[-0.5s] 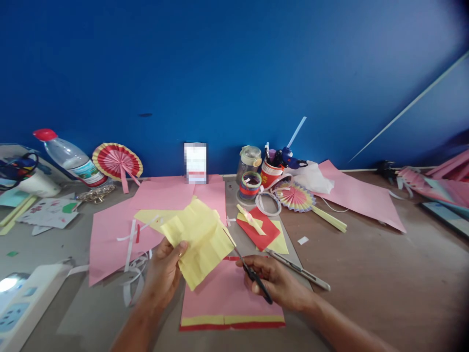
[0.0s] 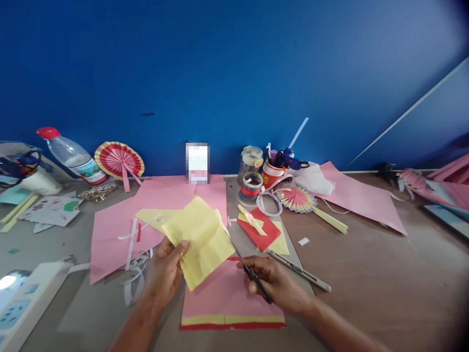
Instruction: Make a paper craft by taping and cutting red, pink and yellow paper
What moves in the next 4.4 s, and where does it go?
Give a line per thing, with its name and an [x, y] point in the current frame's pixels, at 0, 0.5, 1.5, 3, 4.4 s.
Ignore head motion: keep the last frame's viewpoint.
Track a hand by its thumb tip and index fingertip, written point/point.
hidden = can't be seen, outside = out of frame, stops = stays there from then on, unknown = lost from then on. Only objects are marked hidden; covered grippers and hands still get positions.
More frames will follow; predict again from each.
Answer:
left hand: [191, 237]/[185, 221] [191, 238]/[186, 222] [192, 240]/[185, 226] [198, 243]/[195, 240] [190, 239]/[187, 231]
right hand: [244, 285]/[236, 270] [246, 293]/[237, 278] [243, 291]/[236, 276] [240, 284]/[244, 280] [258, 281]/[242, 281]

